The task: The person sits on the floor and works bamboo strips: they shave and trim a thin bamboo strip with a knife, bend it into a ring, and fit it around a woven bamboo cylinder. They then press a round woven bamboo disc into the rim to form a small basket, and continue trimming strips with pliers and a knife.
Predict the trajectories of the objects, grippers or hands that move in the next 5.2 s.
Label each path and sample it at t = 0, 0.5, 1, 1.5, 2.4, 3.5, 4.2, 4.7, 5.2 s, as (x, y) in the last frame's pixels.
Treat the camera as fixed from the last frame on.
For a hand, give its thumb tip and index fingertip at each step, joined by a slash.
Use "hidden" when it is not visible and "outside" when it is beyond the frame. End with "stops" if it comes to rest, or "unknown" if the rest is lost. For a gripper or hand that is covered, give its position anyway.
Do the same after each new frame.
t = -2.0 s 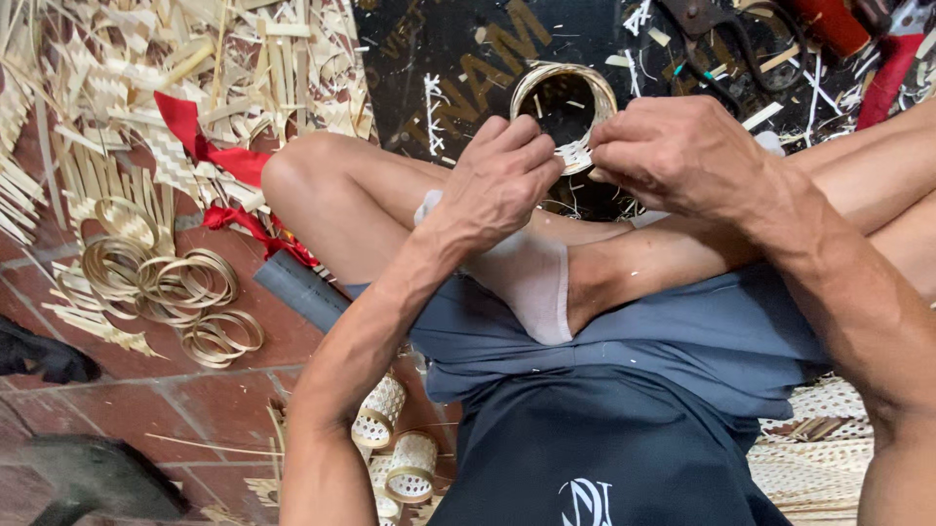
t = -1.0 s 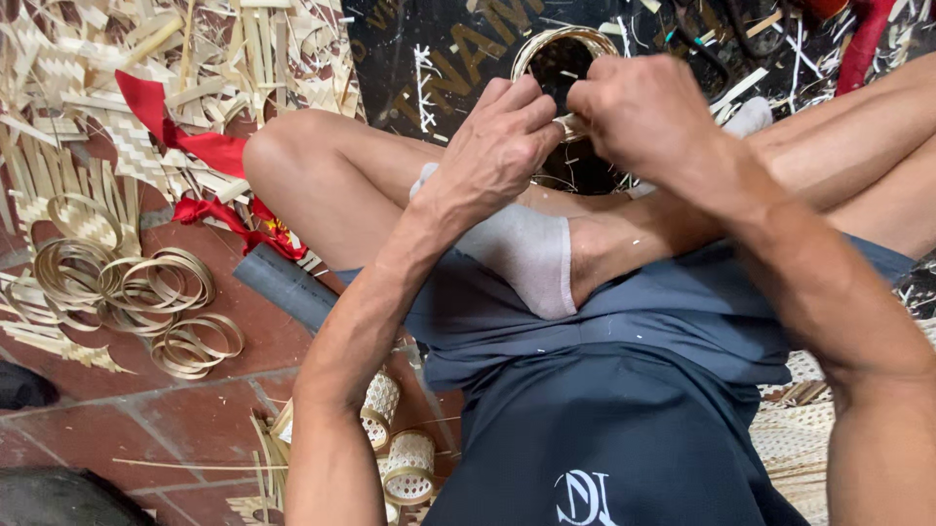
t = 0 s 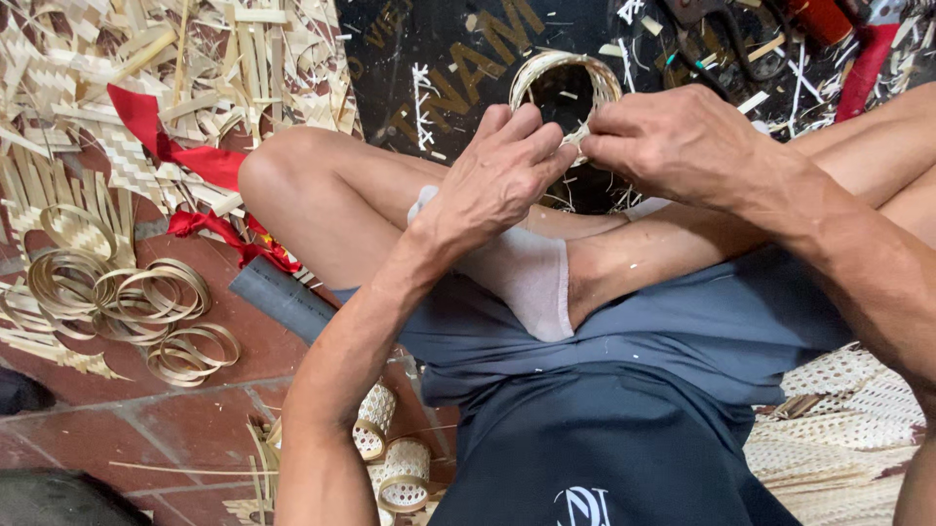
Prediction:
woven bamboo cylinder with rims: (566, 102) (558, 154) (509, 278) (520, 250) (510, 244) (512, 242) (520, 245) (520, 259) (529, 258)
left hand: (553, 176)/(568, 152) (548, 224)/(568, 200) (502, 341)/(510, 322) (542, 347)/(538, 319) (537, 344)/(522, 324) (538, 340)/(524, 317) (555, 344)/(540, 324) (541, 363)/(535, 328) (553, 361)/(543, 333)
right hand: (613, 163)/(594, 144) (615, 212)/(590, 190) (532, 199)/(529, 181) (591, 256)/(579, 230) (579, 253)/(571, 241) (592, 256)/(577, 236) (583, 250)/(589, 247) (581, 285)/(575, 254) (589, 271)/(589, 255)

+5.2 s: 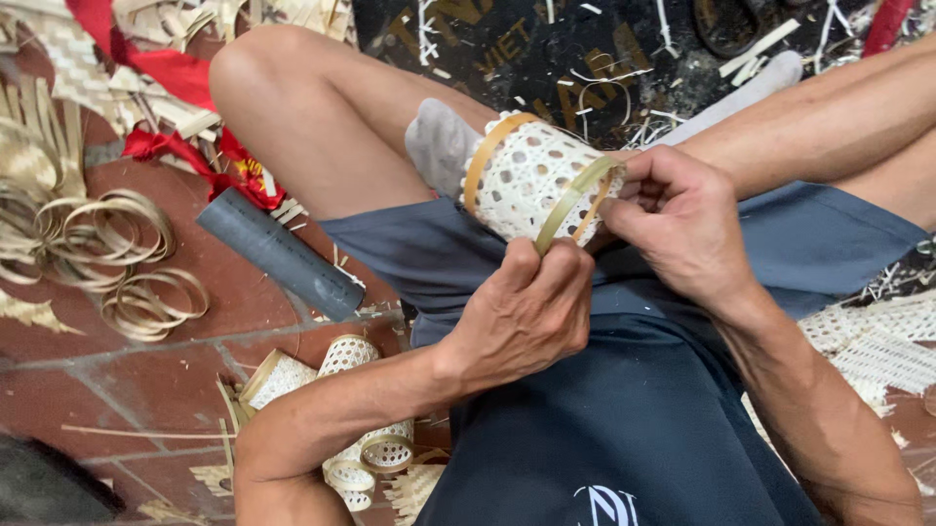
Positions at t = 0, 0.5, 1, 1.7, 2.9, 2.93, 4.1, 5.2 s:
woven bamboo cylinder with rims: (541, 181) (535, 190) (529, 219) (551, 225) outside outside outside (575, 21)
left hand: (565, 292)/(556, 261) (550, 286)/(550, 247) (518, 293)/(536, 270) (501, 365)/(516, 348) (746, 351)/(742, 381) (746, 348)/(743, 378) (712, 393)/(740, 406) (524, 23)/outside
right hand: (603, 200)/(604, 182) (565, 224)/(568, 176) (566, 290)/(550, 254) (644, 306)/(602, 288) (911, 417)/(871, 375) (905, 415)/(869, 378) (868, 407)/(857, 421) outside

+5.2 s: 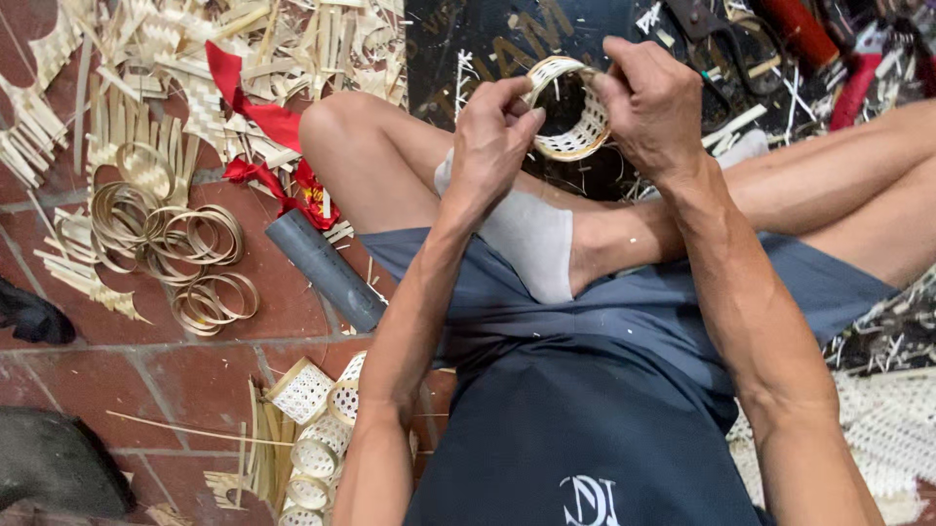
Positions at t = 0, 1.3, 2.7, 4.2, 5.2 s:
woven bamboo cylinder with rims: (565, 108) (564, 75) (564, 75) (558, 81) (567, 80)
round woven bamboo disc: hidden outside (600, 72) (557, 79) (566, 81)
left hand: (535, 108)/(525, 79) (525, 93)/(512, 49) (547, 142)/(554, 112) (547, 104)/(513, 44) (545, 105)/(514, 91)
right hand: (602, 83)/(604, 59) outside (638, 79)/(647, 56) (572, 91)/(590, 39) (567, 61)/(593, 11)

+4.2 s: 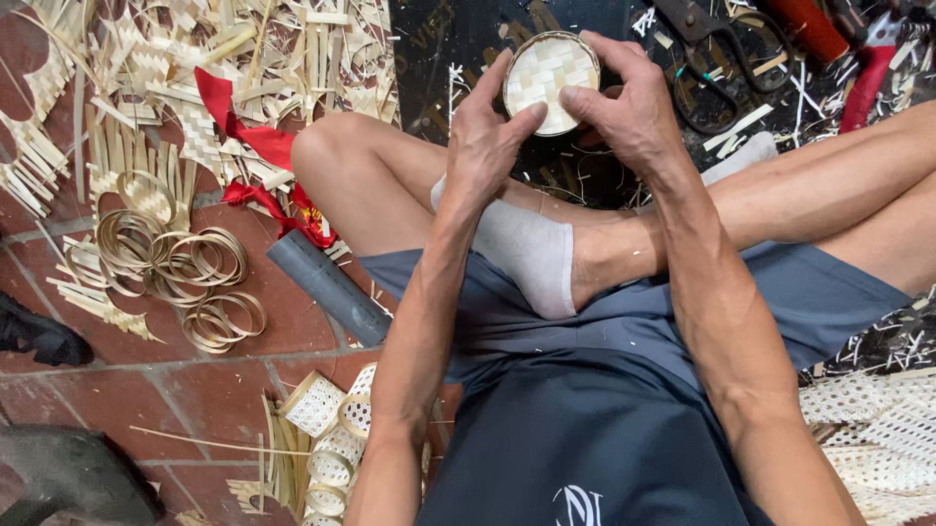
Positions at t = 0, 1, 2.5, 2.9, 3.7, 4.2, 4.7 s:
woven bamboo cylinder with rims: (551, 88) (562, 85) (570, 91) (569, 91) (573, 82) (570, 85) (627, 65)
round woven bamboo disc: (551, 83) (561, 84) (569, 100) (569, 106) (572, 85) (567, 89) (607, 87)
left hand: (542, 110)/(505, 49) (540, 111)/(508, 97) (567, 59)/(548, 23) (570, 59)/(554, 22) (526, 77)/(518, 59) (526, 80)/(523, 64) (542, 123)/(543, 113)
right hand: (567, 95)/(585, 38) (561, 64)/(586, 9) (579, 57)/(574, 29) (572, 56)/(570, 22) (627, 60)/(633, 37) (606, 84)/(612, 63) (695, 101)/(678, 88)

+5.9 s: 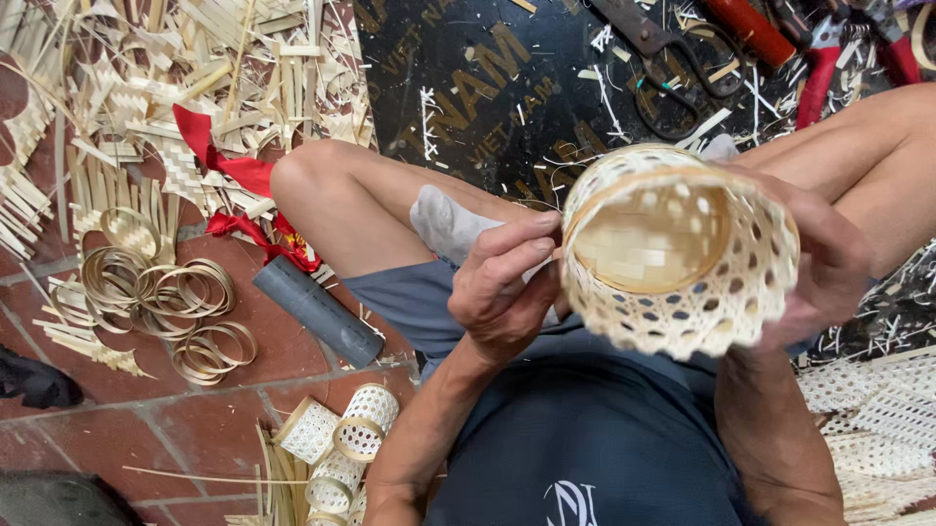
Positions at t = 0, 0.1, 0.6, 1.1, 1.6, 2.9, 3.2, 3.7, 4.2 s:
woven bamboo cylinder with rims: (676, 248) (668, 238) (608, 157) (551, 117) (547, 109) (551, 108) (554, 103) (558, 74) (558, 74)
round woven bamboo disc: (651, 237) (636, 227) (585, 162) (551, 117) (547, 111) (551, 110) (554, 107) (565, 72) (565, 72)
short grey pipe: (319, 311) (319, 311) (319, 311) (319, 311) (319, 311) (319, 311) (319, 311) (308, 298) (289, 273)
thin bamboo strip: (522, 6) (522, 6) (522, 6) (522, 6) (522, 6) (522, 6) (522, 6) outside outside
left hand: (568, 260)/(551, 244) (560, 257)/(545, 243) (531, 238)/(520, 218) (506, 106)/(500, 81) (513, 120)/(510, 101) (521, 112)/(511, 79) (512, 101)/(502, 84) (266, 243)/(229, 240) (281, 296)/(301, 264)
right hand: (711, 273)/(760, 219) (715, 254)/(753, 205) (662, 221)/(724, 135) (592, 119)/(582, 99) (575, 118)/(577, 89) (569, 71)/(573, 53) (588, 87)/(592, 66) outside outside

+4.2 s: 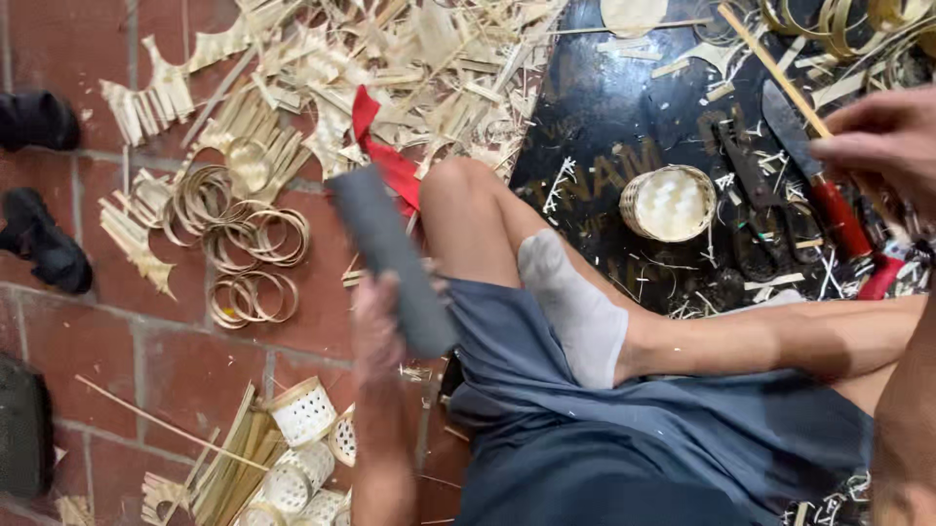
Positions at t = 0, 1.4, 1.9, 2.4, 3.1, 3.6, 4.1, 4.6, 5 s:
woven bamboo cylinder with rims: (668, 203) (657, 218) (700, 216) stops
round woven bamboo disc: (674, 205) (657, 221) (700, 215) stops
short grey pipe: (392, 263) (481, 359) (481, 359) (334, 347) (344, 392) stops
long grey pipe with tape: hidden hidden hidden (461, 251) (637, 246) (653, 264) (679, 265) (690, 306) outside
thin bamboo strip: (812, 120) outside hidden hidden (798, 353) (905, 402) (891, 417) (851, 476) (793, 409)
left hand: (387, 279)/(400, 259) (682, 242)/(695, 218) (396, 229)/(390, 221) (380, 315)/(320, 308) (596, 343)/(606, 290) (617, 314)/(641, 322) (635, 311)/(659, 334) (629, 351)/(695, 379) (690, 488)/(689, 460)
right hand: (803, 136)/(806, 133) outside unknown

